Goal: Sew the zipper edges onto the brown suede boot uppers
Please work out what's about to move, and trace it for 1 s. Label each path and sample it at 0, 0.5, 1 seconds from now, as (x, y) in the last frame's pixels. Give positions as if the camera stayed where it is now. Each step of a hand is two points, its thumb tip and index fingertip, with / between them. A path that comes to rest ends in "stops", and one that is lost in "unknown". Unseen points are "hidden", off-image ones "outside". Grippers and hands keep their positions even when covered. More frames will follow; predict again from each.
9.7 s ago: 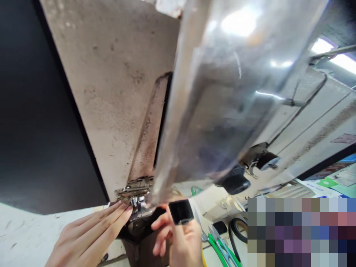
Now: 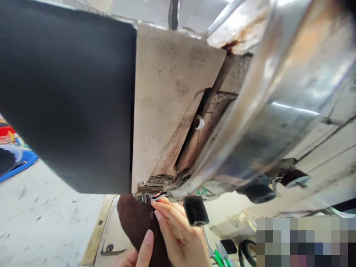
brown suede boot upper with zipper: (142, 226) (153, 228) (156, 232)
right hand: (162, 215)/(151, 205) (163, 210)/(155, 213) (161, 203)/(156, 220)

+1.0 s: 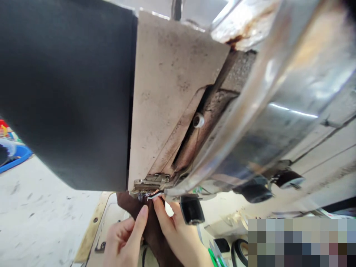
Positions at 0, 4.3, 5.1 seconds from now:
brown suede boot upper with zipper: (151, 230) (41, 169) outside
right hand: (157, 201)/(151, 217) (118, 250)/(115, 228) outside

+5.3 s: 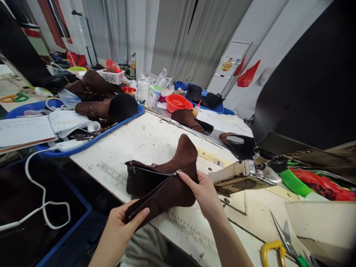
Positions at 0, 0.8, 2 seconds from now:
brown suede boot upper with zipper: (166, 184) (169, 172) (173, 175)
left hand: (150, 206)/(150, 204) (157, 209)/(162, 195) unknown
right hand: (179, 172)/(178, 174) (185, 165)/(184, 162) (189, 169)/(187, 167)

